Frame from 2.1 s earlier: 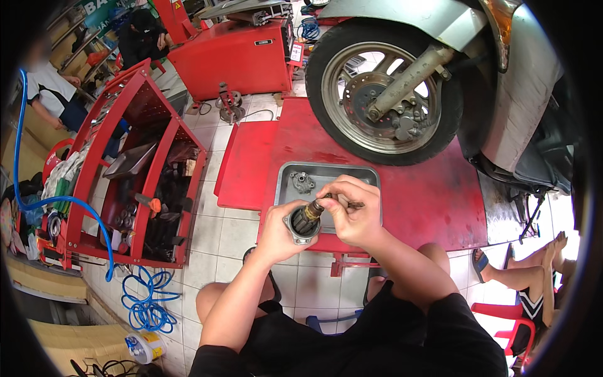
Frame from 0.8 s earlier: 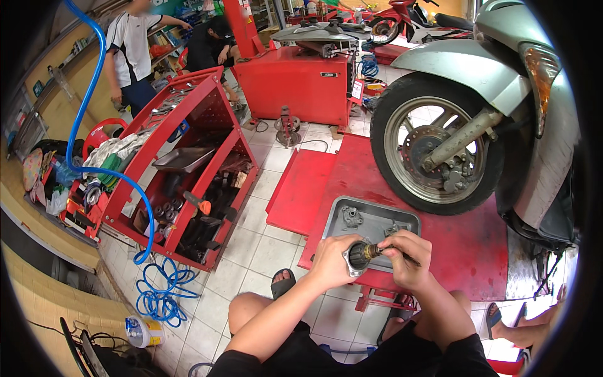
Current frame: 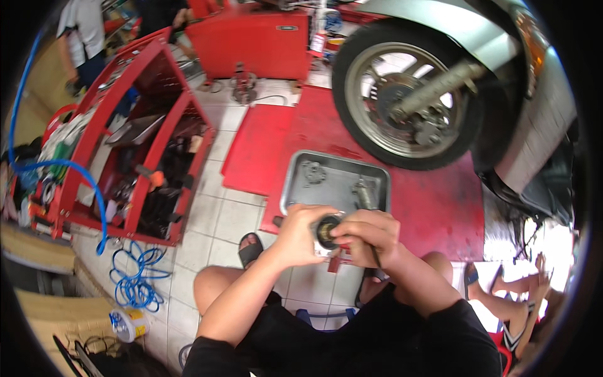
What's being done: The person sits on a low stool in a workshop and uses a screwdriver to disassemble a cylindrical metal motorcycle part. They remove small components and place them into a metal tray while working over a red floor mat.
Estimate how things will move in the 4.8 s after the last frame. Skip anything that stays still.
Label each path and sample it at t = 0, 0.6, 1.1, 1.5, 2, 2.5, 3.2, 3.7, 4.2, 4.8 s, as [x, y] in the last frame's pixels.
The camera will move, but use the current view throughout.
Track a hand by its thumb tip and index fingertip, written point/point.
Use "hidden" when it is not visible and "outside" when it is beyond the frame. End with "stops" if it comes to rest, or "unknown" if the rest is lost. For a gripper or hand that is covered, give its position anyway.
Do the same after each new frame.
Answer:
cylindrical metal motor housing: [326, 233] [327, 240] [321, 225] [243, 179] [231, 161] [256, 178] [316, 211] [313, 220] [311, 219] [314, 225]
gray metal end cap: [314, 172] [314, 172] [314, 172] [314, 172] [315, 175] [343, 165] [356, 186] [341, 205] [343, 209] [335, 219]
long black screwdriver shaft: [374, 254] [369, 250] [374, 241] [343, 182] [359, 175] [379, 165] [393, 189] [379, 198] [379, 202] hidden
left hand: [343, 247]/[337, 220] [349, 248]/[337, 217] [337, 236]/[331, 210] [252, 162]/[246, 159] [247, 150]/[230, 143] [276, 169]/[263, 157] [330, 224]/[312, 198] [326, 233]/[316, 208] [334, 240]/[324, 212] [340, 246]/[331, 223]
right hand: [340, 239]/[338, 231] [339, 249]/[337, 243] [340, 230]/[336, 216] [332, 191]/[340, 183] [317, 175]/[327, 168] [351, 162]/[346, 155] [360, 192]/[359, 177] [347, 207]/[345, 190] [351, 215]/[348, 195] [345, 222]/[340, 204]

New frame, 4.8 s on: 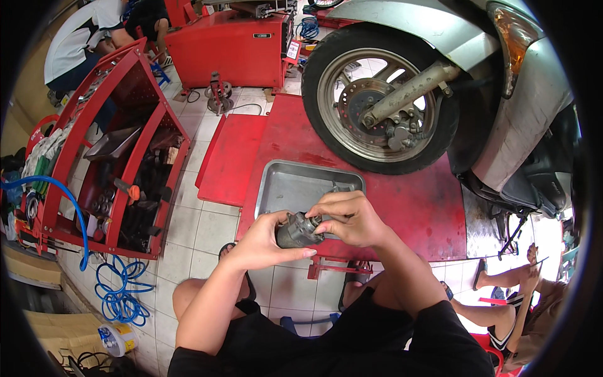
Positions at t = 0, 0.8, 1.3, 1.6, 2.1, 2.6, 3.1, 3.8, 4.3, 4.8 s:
left hand: [313, 255]/[304, 232] [298, 240]/[294, 210] [298, 237]/[294, 207] [297, 236]/[293, 208] [299, 237]/[297, 208] [295, 236]/[294, 210] [304, 242]/[297, 215] [303, 246]/[300, 218] [302, 246]/[298, 217] [295, 241]/[300, 210]
right hand: [318, 230]/[311, 213] [315, 228]/[313, 211] [315, 226]/[320, 211] [313, 225]/[321, 212] [312, 215]/[325, 224] [310, 206]/[329, 231] [317, 223]/[331, 216] [311, 234]/[324, 224] [310, 237]/[325, 225] [311, 219]/[328, 227]

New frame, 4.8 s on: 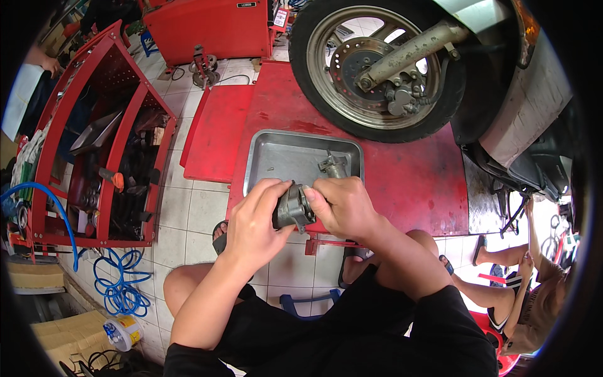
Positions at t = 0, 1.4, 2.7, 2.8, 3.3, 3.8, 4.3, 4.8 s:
gray metal end cap: [300, 206] [299, 203] [297, 208] [297, 208] [297, 209] [297, 209] [285, 182] [288, 184]
left hand: [287, 220]/[290, 186] [301, 220]/[289, 192] [300, 219]/[293, 188] [300, 218]/[293, 188] [299, 219]/[293, 188] [297, 221]/[292, 188] [302, 205]/[297, 196] [288, 205]/[304, 191]
right hand: [303, 194]/[323, 202] [303, 202]/[323, 203] [299, 189]/[324, 212] [300, 188]/[324, 210] [299, 190]/[325, 211] [299, 191]/[326, 212] [324, 172]/[336, 179] [321, 202]/[317, 180]

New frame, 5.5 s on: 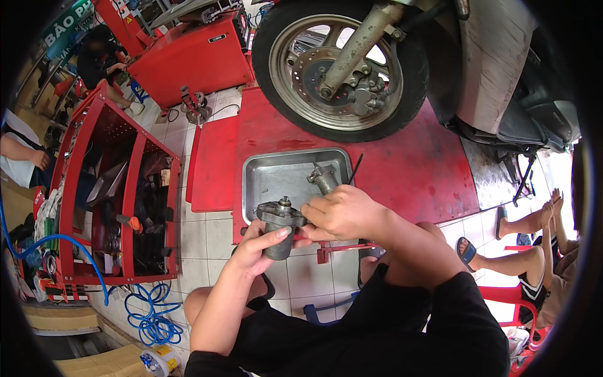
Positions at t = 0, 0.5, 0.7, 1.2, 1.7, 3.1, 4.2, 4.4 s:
cylindrical metal motor housing: [278, 240] [272, 222] [269, 221] [275, 225] [287, 239] [206, 206] [264, 222] [272, 224]
gray metal end cap: [282, 214] [282, 209] [277, 209] [285, 213] [291, 219] [192, 185] [261, 194] [270, 197]
long black screwdriver shaft: [352, 176] hidden hidden hidden hidden [265, 206] [312, 178] [303, 192]
small metal screw: hidden hidden hidden hidden hidden hidden [270, 190] [274, 201]
left hand: [282, 229]/[296, 214] [294, 220]/[276, 201] [287, 221]/[264, 192] [283, 230]/[267, 195] [265, 255]/[279, 182] [169, 193]/[197, 178] [237, 189]/[258, 184] [247, 190]/[266, 187]
right hand: [309, 228]/[311, 210] [305, 241]/[294, 196] [290, 254]/[281, 197] [287, 245]/[279, 194] [299, 247]/[285, 202] [271, 215]/[266, 207] [281, 193]/[279, 182] [284, 202]/[282, 190]

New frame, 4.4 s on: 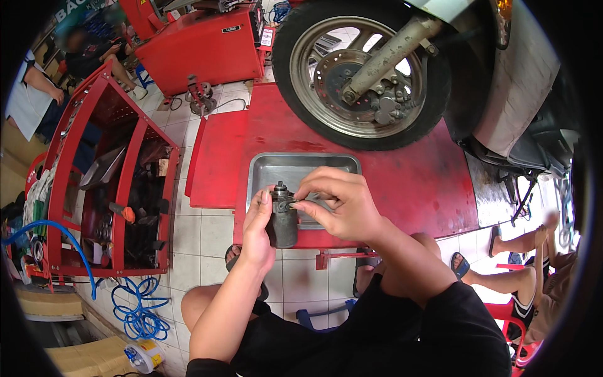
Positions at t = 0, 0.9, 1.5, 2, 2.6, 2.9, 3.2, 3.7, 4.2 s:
long black screwdriver shaft: [322, 198] [309, 207] [302, 207] [321, 209] [316, 203] [317, 210] [315, 204] [317, 204] [323, 205]
left hand: [261, 190]/[278, 188] [259, 191]/[267, 184] [255, 189]/[276, 187] [269, 181]/[290, 189] [265, 189]/[289, 192] [256, 186]/[283, 186] [266, 186]/[287, 186] [270, 188]/[289, 190] [271, 189]/[291, 189]
right hand: [301, 207]/[301, 194] [305, 212]/[306, 201] [298, 212]/[298, 200] [307, 204]/[308, 194] [302, 206]/[305, 191] [298, 204]/[298, 194] [301, 205]/[301, 193] [306, 211]/[309, 196] [308, 212]/[312, 199]

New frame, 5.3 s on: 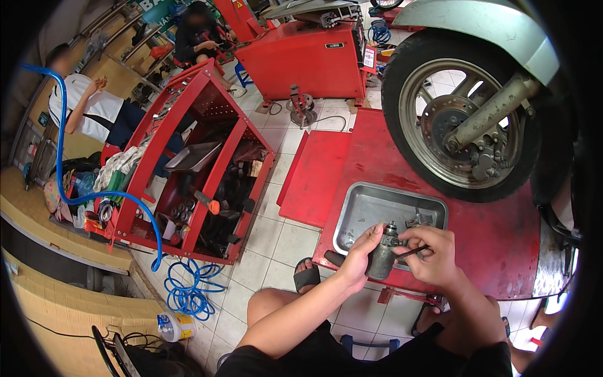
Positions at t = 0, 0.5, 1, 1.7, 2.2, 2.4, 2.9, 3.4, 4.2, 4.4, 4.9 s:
cylindrical metal motor housing: [382, 261] [378, 257] [357, 239] [373, 255] [372, 258] [372, 258] [373, 260] [371, 261] [375, 265] [372, 264] [372, 250]
gray metal end cap: [390, 238] [386, 235] [360, 216] [379, 231] [379, 233] [379, 235] [380, 237] [379, 237] [384, 241] [380, 240] [375, 225]
long black screwdriver shaft: [415, 251] [414, 231] [401, 251] [454, 234] [448, 250] [447, 240] [441, 251] [448, 257] [451, 264] [450, 260] [402, 241]
left hand: [375, 226]/[390, 228] [368, 222]/[387, 228] [335, 205]/[366, 215] [366, 216]/[376, 230] [367, 218]/[378, 231] [367, 220]/[382, 237] [369, 223]/[382, 238] [368, 223]/[377, 235] [372, 224]/[385, 240] [368, 223]/[383, 239] [357, 212]/[382, 223]
right hand: [396, 249]/[407, 241] [408, 238]/[414, 224] [406, 251]/[397, 229] [433, 236]/[440, 232] [418, 245]/[433, 231] [416, 244]/[431, 208] [415, 251]/[412, 243] [414, 253]/[413, 248] [417, 255]/[414, 253] [413, 252]/[411, 250] [381, 257]/[395, 249]

